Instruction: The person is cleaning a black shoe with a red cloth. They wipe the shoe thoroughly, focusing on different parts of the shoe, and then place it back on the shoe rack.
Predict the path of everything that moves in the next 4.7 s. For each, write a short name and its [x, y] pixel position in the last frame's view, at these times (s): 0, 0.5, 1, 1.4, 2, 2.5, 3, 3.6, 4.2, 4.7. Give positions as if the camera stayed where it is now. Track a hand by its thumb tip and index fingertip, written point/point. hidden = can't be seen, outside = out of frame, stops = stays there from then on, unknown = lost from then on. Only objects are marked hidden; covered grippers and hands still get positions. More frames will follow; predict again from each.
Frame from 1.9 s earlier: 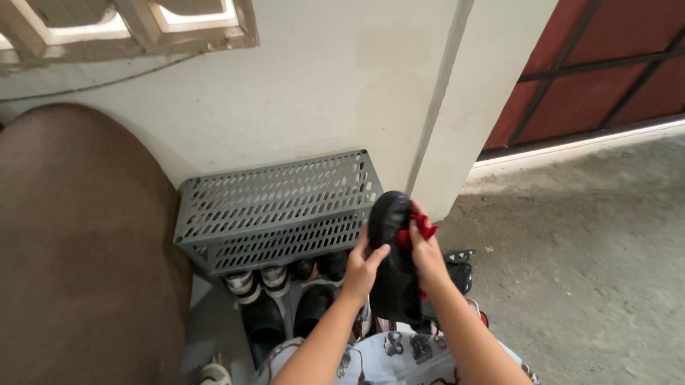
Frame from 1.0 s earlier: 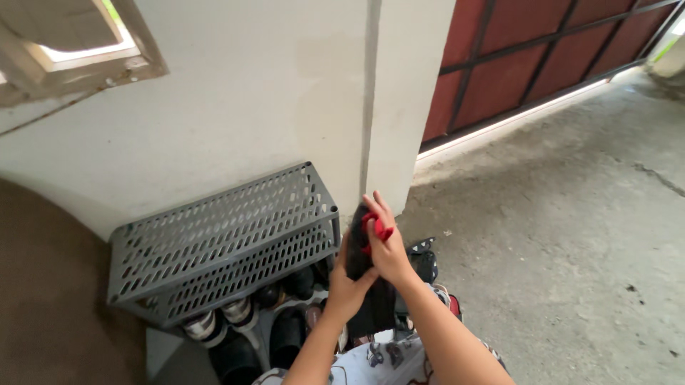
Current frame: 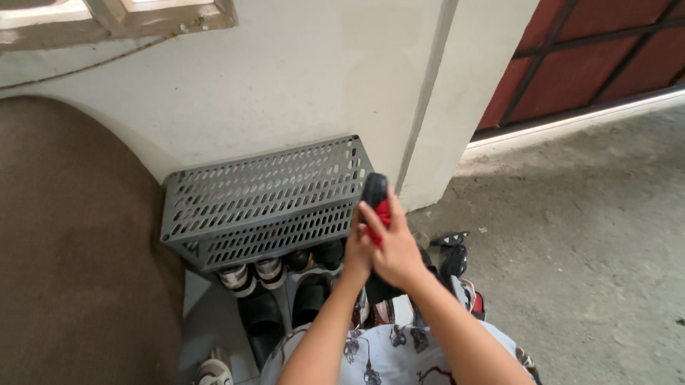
black lace-up shoe: [377, 235] [407, 268] [377, 246] [365, 242] [369, 242] [372, 247] [372, 248] [373, 245] [378, 251] [361, 237]
red cloth: [380, 219] [436, 227] [437, 225] [375, 208] [402, 215] [410, 215] [398, 206] [401, 203] [411, 196] [383, 211]
left hand: [372, 221]/[363, 203] [385, 240]/[399, 257] [355, 222]/[377, 228] [348, 215]/[370, 218] [342, 221]/[369, 224] [354, 224]/[373, 235] [362, 230]/[367, 231] [361, 229]/[369, 227] [385, 242]/[370, 211] [377, 246]/[348, 202]
right hand: [368, 239]/[364, 207] [448, 194]/[424, 186] [485, 206]/[451, 193] [368, 243]/[370, 217] [416, 203]/[398, 202] [415, 208]/[402, 205] [387, 230]/[386, 210] [384, 225]/[382, 211] [391, 216]/[399, 189] [367, 237]/[370, 209]

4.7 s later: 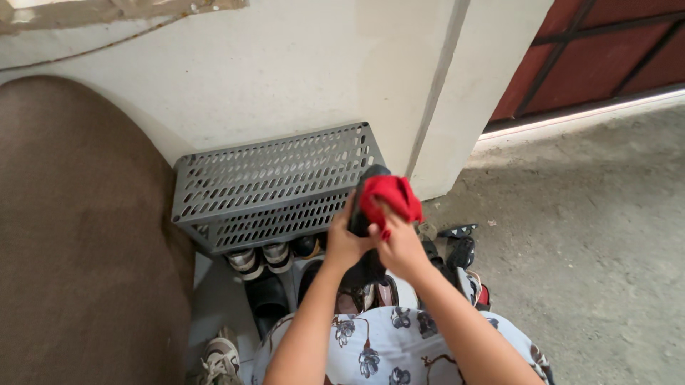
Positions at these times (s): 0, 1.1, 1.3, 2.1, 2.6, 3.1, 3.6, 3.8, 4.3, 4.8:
black lace-up shoe: [367, 227] [376, 230] [379, 229] [378, 216] [376, 215] [377, 215] [367, 217] [374, 226] [376, 226] [367, 224]
red cloth: [390, 200] [400, 202] [404, 207] [410, 216] [410, 220] [409, 220] [387, 228] [410, 214] [394, 212] [379, 211]
left hand: [384, 236]/[354, 191] [395, 244]/[360, 198] [396, 247]/[362, 198] [400, 241]/[361, 198] [399, 240]/[361, 197] [397, 235]/[363, 197] [370, 215]/[341, 193] [363, 214]/[354, 192] [373, 216]/[356, 195] [354, 211]/[361, 200]
right hand: [373, 226]/[377, 198] [398, 220]/[393, 204] [402, 213]/[402, 196] [412, 205]/[407, 196] [413, 204]/[407, 201] [412, 206]/[403, 202] [386, 223]/[381, 223] [422, 201]/[413, 197] [390, 227]/[383, 208] [376, 243]/[362, 212]

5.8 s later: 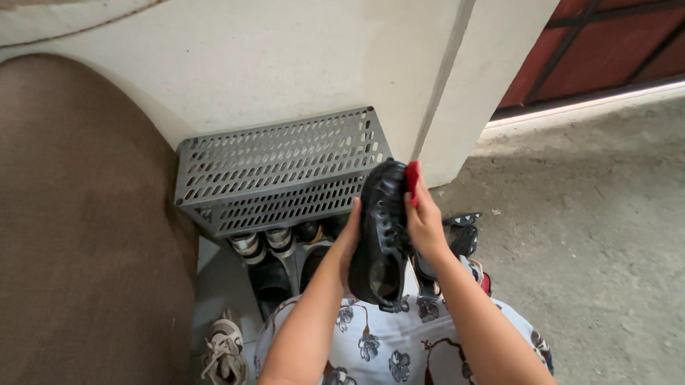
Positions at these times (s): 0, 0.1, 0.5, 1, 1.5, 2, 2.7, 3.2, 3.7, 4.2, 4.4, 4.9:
black lace-up shoe: [381, 235] [375, 233] [351, 212] [373, 224] [382, 241] [386, 242] [349, 214] [335, 211] [344, 203] [349, 216] stops
red cloth: [412, 182] [400, 192] [384, 223] [427, 195] [401, 195] [419, 191] [388, 236] [407, 221] [371, 209] [431, 203] [434, 196] [391, 210]
left hand: [353, 201]/[396, 211] [343, 198]/[386, 207] [320, 192]/[347, 193] [356, 201]/[371, 208] [381, 220]/[380, 205] [365, 208]/[389, 217] [315, 192]/[347, 189] [293, 197]/[323, 187] [324, 197]/[326, 192] [307, 200]/[342, 188] [305, 200]/[337, 185] [308, 205]/[343, 190]
right hand: [406, 197]/[415, 168] [398, 205]/[401, 177] [382, 232]/[379, 235] [453, 188]/[444, 175] [390, 229]/[377, 200] [418, 193]/[417, 168] [383, 230]/[373, 217] [439, 196]/[426, 193] [364, 238]/[356, 209] [464, 180]/[457, 180] [441, 196]/[453, 184] [397, 215]/[395, 205]

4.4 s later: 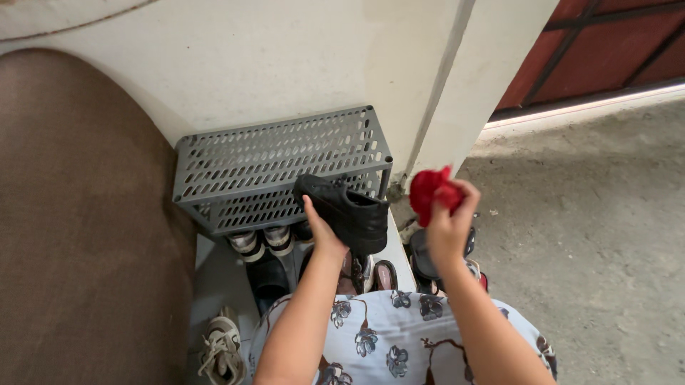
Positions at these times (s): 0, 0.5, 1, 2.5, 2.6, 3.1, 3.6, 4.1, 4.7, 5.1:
black lace-up shoe: [345, 213] [344, 214] [368, 221] [362, 216] [366, 218] [390, 234] [330, 205] [382, 207] [397, 212] [385, 203]
red cloth: [432, 194] [389, 207] [370, 203] [410, 200] [418, 197] [411, 194] [410, 214] [441, 188] [381, 196] [444, 191]
left hand: [303, 196]/[335, 181] [306, 201]/[342, 186] [343, 196]/[367, 192] [343, 202]/[354, 192] [356, 210]/[352, 195] [389, 231]/[382, 211] [298, 208]/[309, 181] [340, 204]/[345, 193] [378, 224]/[365, 206] [362, 221]/[349, 201]
right hand: [440, 193]/[452, 182] [395, 212]/[394, 202] [383, 225]/[379, 193] [430, 185]/[420, 179] [430, 186]/[424, 178] [416, 191]/[421, 184] [423, 196]/[414, 191] [448, 189]/[441, 186] [390, 227]/[380, 201] [457, 198]/[454, 177]

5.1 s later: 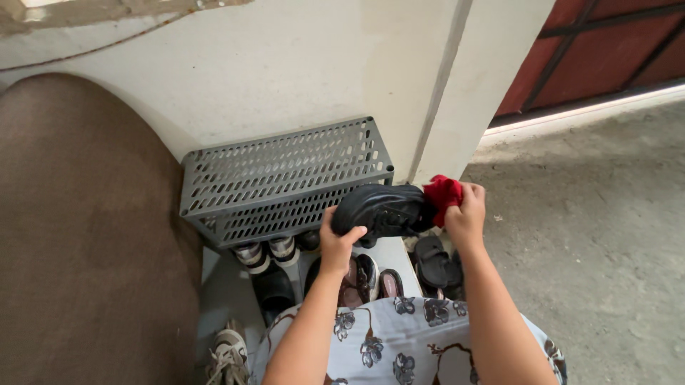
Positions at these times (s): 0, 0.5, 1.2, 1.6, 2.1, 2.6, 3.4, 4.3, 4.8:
black lace-up shoe: [385, 211] [398, 215] [387, 214] [391, 209] [360, 196] [387, 207] [399, 215] [383, 215] [392, 218]
red cloth: [443, 197] [384, 204] [396, 205] [373, 217] [446, 201] [379, 212] [374, 211] [385, 204] [422, 207]
left hand: [363, 229]/[349, 209] [376, 232]/[361, 213] [368, 232]/[353, 216] [358, 224]/[345, 212] [328, 217]/[333, 204] [358, 222]/[342, 211] [368, 224]/[353, 215] [357, 230]/[344, 213] [368, 233]/[357, 215]
right hand: [456, 204]/[452, 183] [397, 228]/[384, 204] [407, 233]/[394, 200] [384, 250]/[368, 223] [464, 196]/[461, 185] [386, 235]/[377, 212] [384, 234]/[375, 210] [399, 232]/[390, 212] [420, 212]/[420, 198]

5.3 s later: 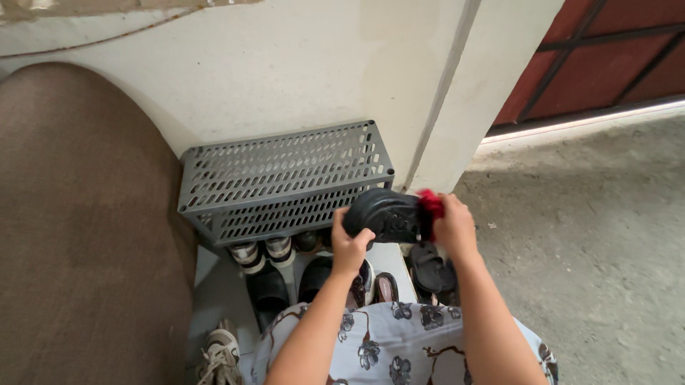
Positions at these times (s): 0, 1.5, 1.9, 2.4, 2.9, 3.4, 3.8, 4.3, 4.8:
black lace-up shoe: [392, 217] [390, 223] [405, 224] [396, 218] [384, 212] [394, 210] [373, 208] [384, 207] [385, 211]
red cloth: [430, 210] [418, 209] [379, 211] [392, 203] [445, 205] [369, 211] [439, 189] [431, 194] [407, 207]
left hand: [370, 232]/[359, 213] [365, 234]/[359, 219] [373, 230]/[364, 218] [375, 229]/[364, 218] [357, 229]/[345, 213] [349, 215]/[343, 201] [341, 216]/[334, 206] [348, 219]/[352, 214] [352, 224]/[343, 213]
right hand: [443, 217]/[436, 195] [428, 219]/[415, 197] [384, 238]/[371, 212] [383, 225]/[383, 197] [458, 205]/[456, 190] [380, 233]/[369, 214] [458, 206]/[460, 181] [423, 212]/[425, 193] [427, 222]/[419, 193]

